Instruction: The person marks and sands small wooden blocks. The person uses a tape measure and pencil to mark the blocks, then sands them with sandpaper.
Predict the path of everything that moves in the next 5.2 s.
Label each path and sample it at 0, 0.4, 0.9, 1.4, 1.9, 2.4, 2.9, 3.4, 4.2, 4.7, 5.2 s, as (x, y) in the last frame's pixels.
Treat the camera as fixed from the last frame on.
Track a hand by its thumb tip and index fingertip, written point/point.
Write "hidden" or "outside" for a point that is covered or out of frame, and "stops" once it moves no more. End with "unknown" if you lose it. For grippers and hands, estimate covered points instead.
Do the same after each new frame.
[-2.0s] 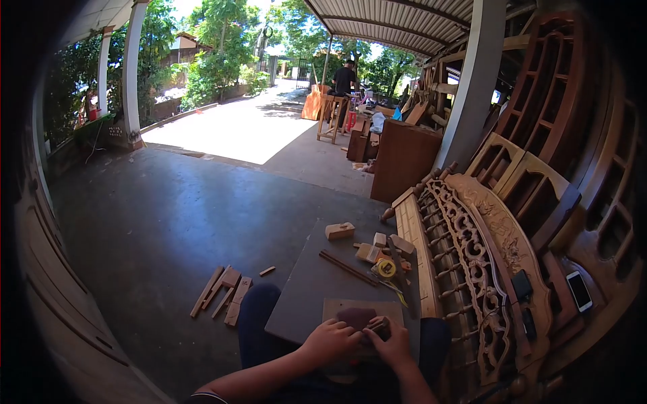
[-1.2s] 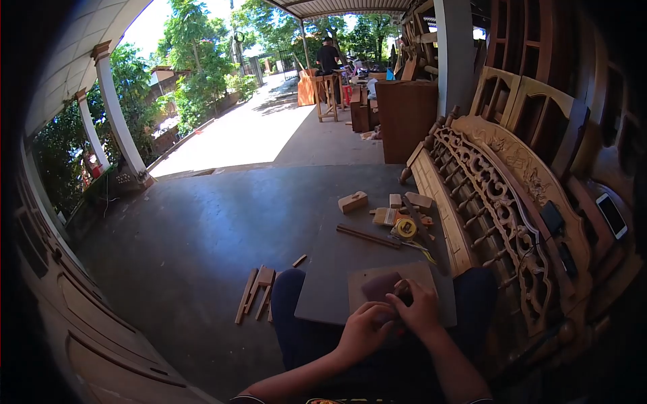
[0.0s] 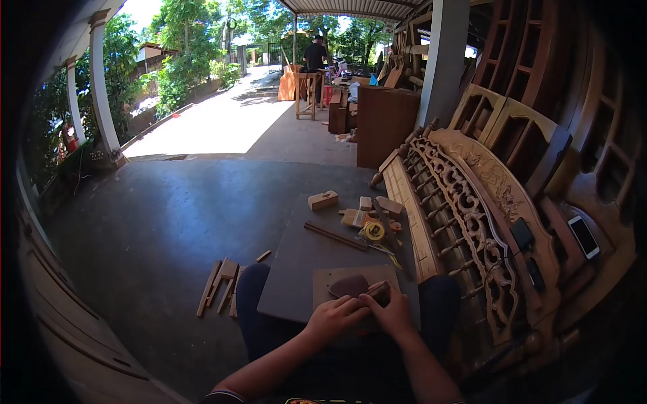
small stacked wooden strips: (377, 291) (376, 293) (370, 302) (365, 292) (366, 296) (356, 314) (360, 305) (377, 293) (401, 302) (397, 287) (367, 292)
reddish-brown sandpaper: (349, 288) (349, 288) (349, 288) (348, 296) (350, 295) (352, 296) (352, 294) (354, 301) (358, 302) (361, 297) (355, 296)
left hand: (355, 319)/(367, 309) (358, 324)/(358, 316) (357, 333)/(352, 308) (355, 326)/(354, 295) (355, 329)/(352, 296) (354, 329)/(353, 295) (354, 329)/(353, 295) (355, 327)/(354, 293) (354, 329)/(356, 294) (363, 319)/(360, 285) (362, 322)/(356, 277)
right hand: (361, 296)/(372, 289) (361, 299)/(372, 292) (358, 308)/(368, 298) (355, 305)/(365, 294) (356, 307)/(365, 296) (354, 314)/(362, 300) (356, 308)/(365, 296) (370, 302)/(377, 292) (400, 305)/(390, 304) (403, 289)/(394, 278) (359, 303)/(366, 287)

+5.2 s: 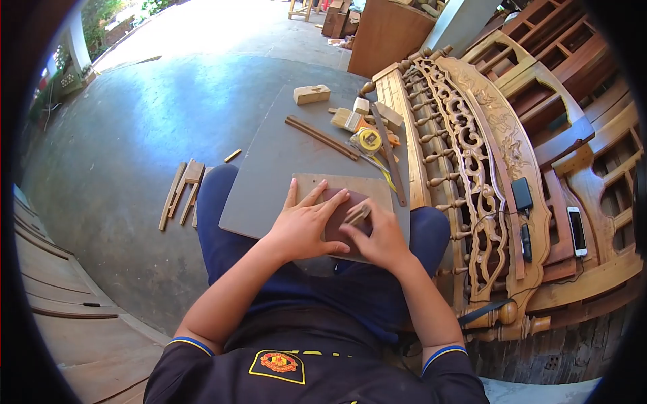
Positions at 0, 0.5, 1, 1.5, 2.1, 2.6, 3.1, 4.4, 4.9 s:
small stacked wooden strips: (357, 214) (370, 194) (355, 208) (332, 227) (337, 227) (376, 195) (355, 218) (378, 201) (369, 209)
right hand: (346, 227)/(357, 207) (354, 211)/(365, 192) (345, 223)/(355, 206) (335, 230)/(345, 209) (339, 228)/(347, 209) (355, 215)/(367, 199) (345, 231)/(358, 210) (360, 216)/(375, 201) (367, 209)/(382, 193)

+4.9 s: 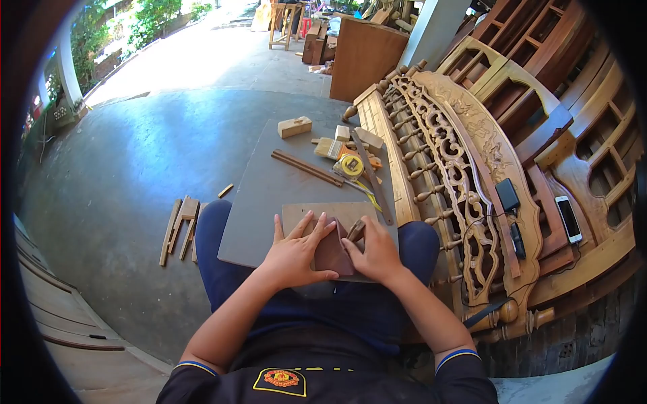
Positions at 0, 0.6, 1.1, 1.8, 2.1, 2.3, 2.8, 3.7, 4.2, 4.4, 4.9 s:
small stacked wooden strips: (356, 231) (373, 235) (364, 208) (326, 238) (328, 234) (325, 231) (348, 214) (348, 246) (358, 221) (348, 232) (332, 243)
reddish-brown sandpaper: hidden (328, 251) (335, 241) (329, 239) (328, 240) (325, 241) hidden hidden (335, 241) (332, 241) (328, 237)
right hand: (354, 231)/(367, 214) (363, 235)/(363, 228) (354, 209)/(357, 203) (323, 245)/(335, 233) (321, 241)/(334, 229) (322, 239)/(334, 226) (333, 228)/(347, 215) (340, 253)/(352, 238) (342, 242)/(353, 227) (334, 248)/(347, 231) (327, 246)/(337, 229)

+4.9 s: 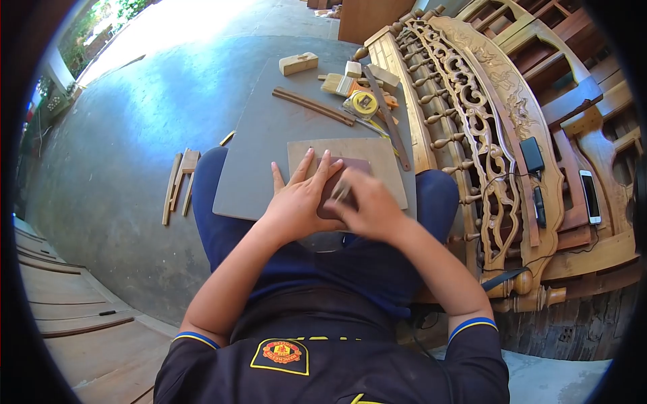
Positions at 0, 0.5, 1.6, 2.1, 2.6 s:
small stacked wooden strips: (342, 191) (364, 162) (371, 171) (402, 183) (375, 177)
right hand: (335, 195)/(347, 175) (342, 185)/(355, 165) (352, 188)/(369, 175) (389, 187)/(394, 186) (368, 175)/(366, 172)

